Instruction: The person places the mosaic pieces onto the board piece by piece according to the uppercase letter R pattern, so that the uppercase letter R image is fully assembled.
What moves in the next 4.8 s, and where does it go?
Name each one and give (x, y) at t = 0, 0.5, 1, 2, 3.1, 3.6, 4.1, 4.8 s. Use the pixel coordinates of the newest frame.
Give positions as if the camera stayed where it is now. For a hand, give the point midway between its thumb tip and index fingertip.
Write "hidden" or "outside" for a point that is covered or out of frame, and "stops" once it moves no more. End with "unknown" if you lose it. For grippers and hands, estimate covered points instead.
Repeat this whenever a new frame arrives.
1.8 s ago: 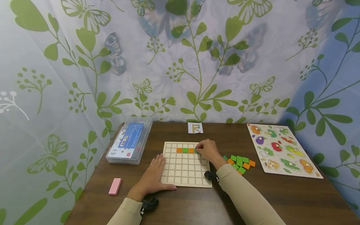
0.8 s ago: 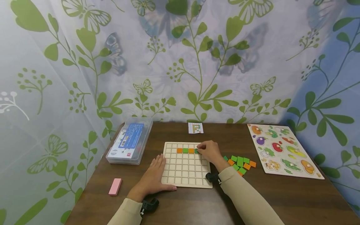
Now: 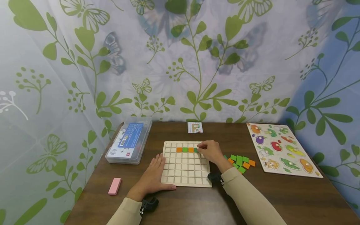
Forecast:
right hand: (200, 148) (204, 148) (214, 147) (235, 147) (235, 156) (235, 157) (235, 157) (231, 155)

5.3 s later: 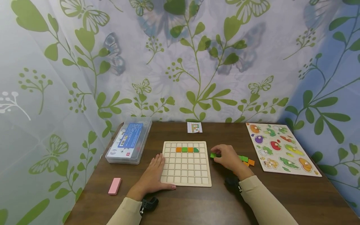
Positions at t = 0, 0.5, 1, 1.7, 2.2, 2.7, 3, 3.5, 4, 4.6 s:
light green square tile: (213, 156) (201, 156) (198, 156) stops
right hand: (215, 155) (204, 157) (200, 156) (199, 157) (200, 155) (214, 151) (221, 150) (227, 149) (226, 154) (225, 156)

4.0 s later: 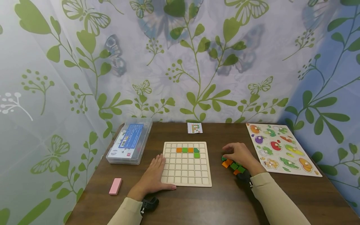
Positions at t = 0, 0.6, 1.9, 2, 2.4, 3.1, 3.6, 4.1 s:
dark green quarter-circle tile: (224, 158) (223, 157) (222, 156) (222, 156) (221, 155) (212, 155) (205, 157) (199, 160)
right hand: (226, 154) (225, 156) (225, 157) (225, 157) (223, 154) (215, 155) (208, 156) (202, 158)

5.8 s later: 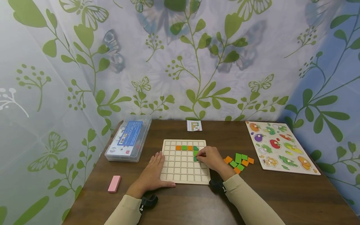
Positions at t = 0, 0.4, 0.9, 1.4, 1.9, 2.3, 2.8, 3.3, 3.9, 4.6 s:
right hand: (199, 159) (199, 158) (200, 160) (201, 158) (209, 156) (220, 154) (237, 153) (249, 155) (252, 158) (253, 162)

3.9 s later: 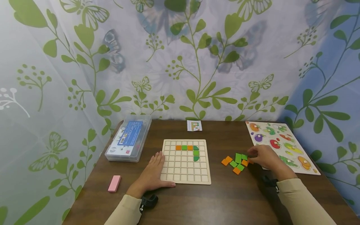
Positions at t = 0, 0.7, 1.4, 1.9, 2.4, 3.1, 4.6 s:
orange square tile: (250, 161) (251, 160) (250, 158) (243, 155) (230, 154) (209, 155) (190, 158)
right hand: (252, 158) (253, 162) (252, 160) (245, 157) (232, 155) (211, 155) (191, 160)

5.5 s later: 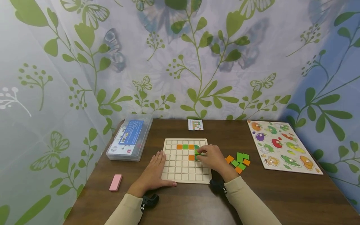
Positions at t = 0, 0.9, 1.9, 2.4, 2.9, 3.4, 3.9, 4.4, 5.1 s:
light green square tile: (246, 156) (246, 156) (246, 156) (246, 156) (245, 156) (245, 156) (243, 156) (240, 154) (213, 154)
right hand: (199, 155) (234, 153) (249, 154) (250, 155) (250, 157) (250, 157) (248, 157) (244, 155) (216, 155)

